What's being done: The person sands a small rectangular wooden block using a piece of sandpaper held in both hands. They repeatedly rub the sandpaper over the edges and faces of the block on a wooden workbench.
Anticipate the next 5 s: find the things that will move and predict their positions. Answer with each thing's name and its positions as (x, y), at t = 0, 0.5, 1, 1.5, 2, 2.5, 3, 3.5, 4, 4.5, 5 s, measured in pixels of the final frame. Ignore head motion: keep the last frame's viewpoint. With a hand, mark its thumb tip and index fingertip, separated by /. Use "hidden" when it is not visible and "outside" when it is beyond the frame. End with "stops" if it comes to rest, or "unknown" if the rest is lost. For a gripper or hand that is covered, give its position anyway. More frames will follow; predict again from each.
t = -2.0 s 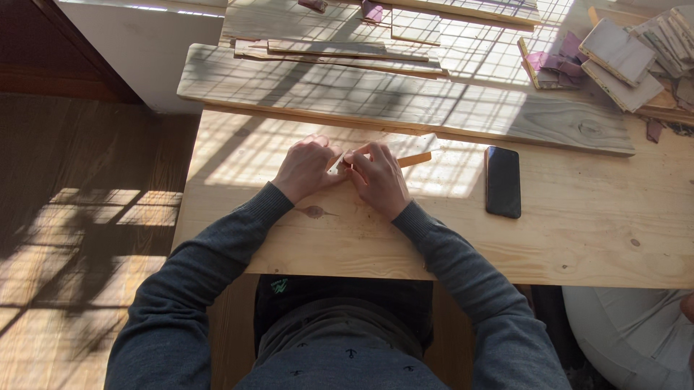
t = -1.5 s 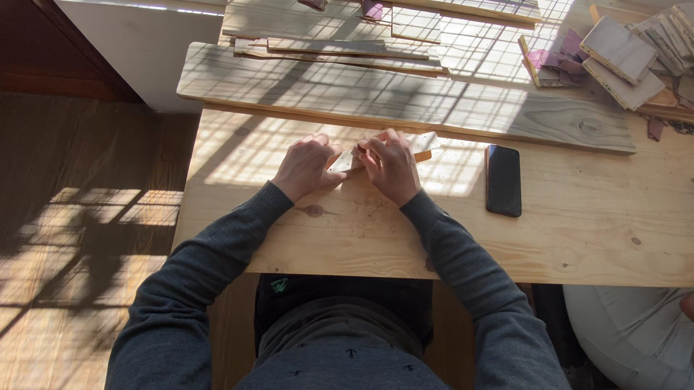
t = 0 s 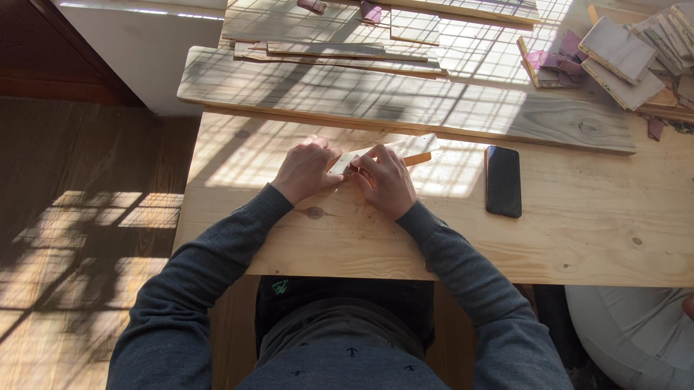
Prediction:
small pale rectangular wooden block: (364, 159) (362, 158) (359, 160) (356, 161) (357, 160) (352, 161) stops
sanding stick with purple sandpaper: (354, 168) (358, 162) (373, 149) (372, 148) (377, 146) (365, 152) (362, 158) (352, 166) (353, 167) (359, 157) (362, 154)
right hand: (357, 171)/(356, 160) (360, 170)/(360, 160) (370, 157)/(370, 146) (369, 153)/(371, 143) (376, 149)/(379, 139) (367, 155)/(368, 144) (365, 159)/(366, 147) (358, 165)/(359, 153) (354, 169)/(354, 158) (357, 164)/(358, 152) (364, 158)/(364, 149)

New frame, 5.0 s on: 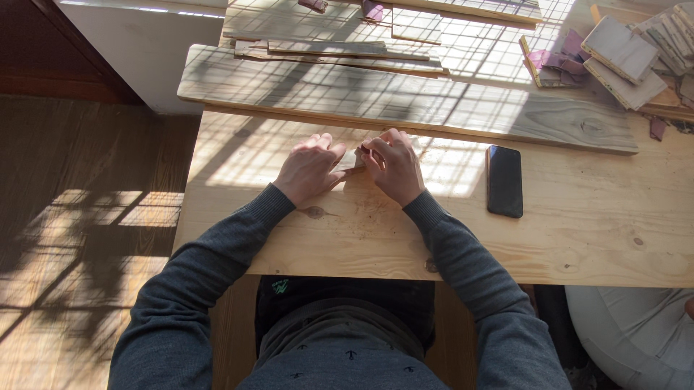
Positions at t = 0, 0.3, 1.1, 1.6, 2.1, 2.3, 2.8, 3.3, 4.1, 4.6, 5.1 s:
sanding stick with purple sandpaper: (362, 154) (359, 161) (361, 152) (368, 148) (372, 151) (346, 169) (347, 166) (346, 167) (360, 158) (348, 168) (348, 168)
right hand: (364, 157)/(364, 148) (360, 167)/(358, 156) (358, 159)/(358, 150) (369, 154)/(369, 144) (372, 155)/(373, 146) (347, 173)/(348, 163) (350, 170)/(351, 158) (348, 172)/(350, 163) (363, 160)/(364, 149) (351, 170)/(352, 158) (350, 173)/(350, 162)

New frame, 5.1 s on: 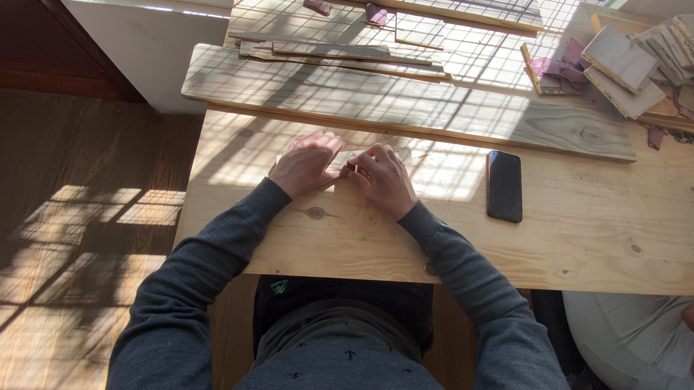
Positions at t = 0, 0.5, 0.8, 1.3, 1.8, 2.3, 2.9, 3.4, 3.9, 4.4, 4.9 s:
sanding stick with purple sandpaper: (350, 169) (351, 168) (349, 170) (346, 173) (345, 173) (349, 171) (373, 146) (351, 169) (356, 163) (371, 149) (359, 158)
right hand: (352, 174)/(352, 163) (352, 175)/(352, 162) (352, 171)/(352, 157) (349, 174)/(350, 164) (348, 178)/(346, 167) (349, 175)/(350, 164) (371, 154)/(373, 142) (355, 166)/(358, 155) (357, 170)/(359, 156) (366, 158)/(369, 147) (362, 160)/(365, 149)

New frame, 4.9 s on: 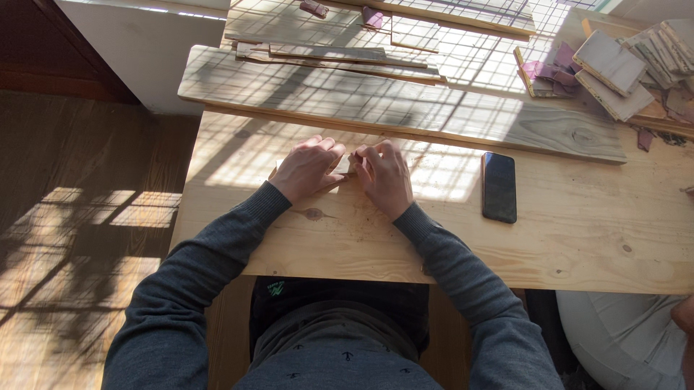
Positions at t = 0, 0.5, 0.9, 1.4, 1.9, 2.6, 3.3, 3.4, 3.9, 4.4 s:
small pale rectangular wooden block: (342, 165) (339, 163) (340, 164) (349, 166) (352, 165) (350, 165) (331, 161) (326, 163) (331, 163) (293, 193)
sanding stick with purple sandpaper: (356, 160) (340, 174) (342, 175) (387, 147) (390, 152) (395, 160) (445, 201) (437, 327) stops
left hand: (343, 181)/(331, 167) (336, 180)/(331, 165) (343, 180)/(332, 164) (343, 182)/(335, 163) (342, 180)/(338, 163) (340, 179)/(336, 164) (335, 173)/(329, 154) (344, 175)/(321, 162) (330, 171)/(331, 145) (329, 227)/(344, 208)
right hand: (359, 162)/(362, 151) (346, 177)/(348, 165) (347, 181)/(348, 171) (377, 160)/(380, 150) (388, 161)/(392, 151) (394, 163)/(400, 152) (430, 206)/(430, 196) (424, 232)/(423, 227) (428, 339)/(427, 349) (464, 338)/(474, 326)

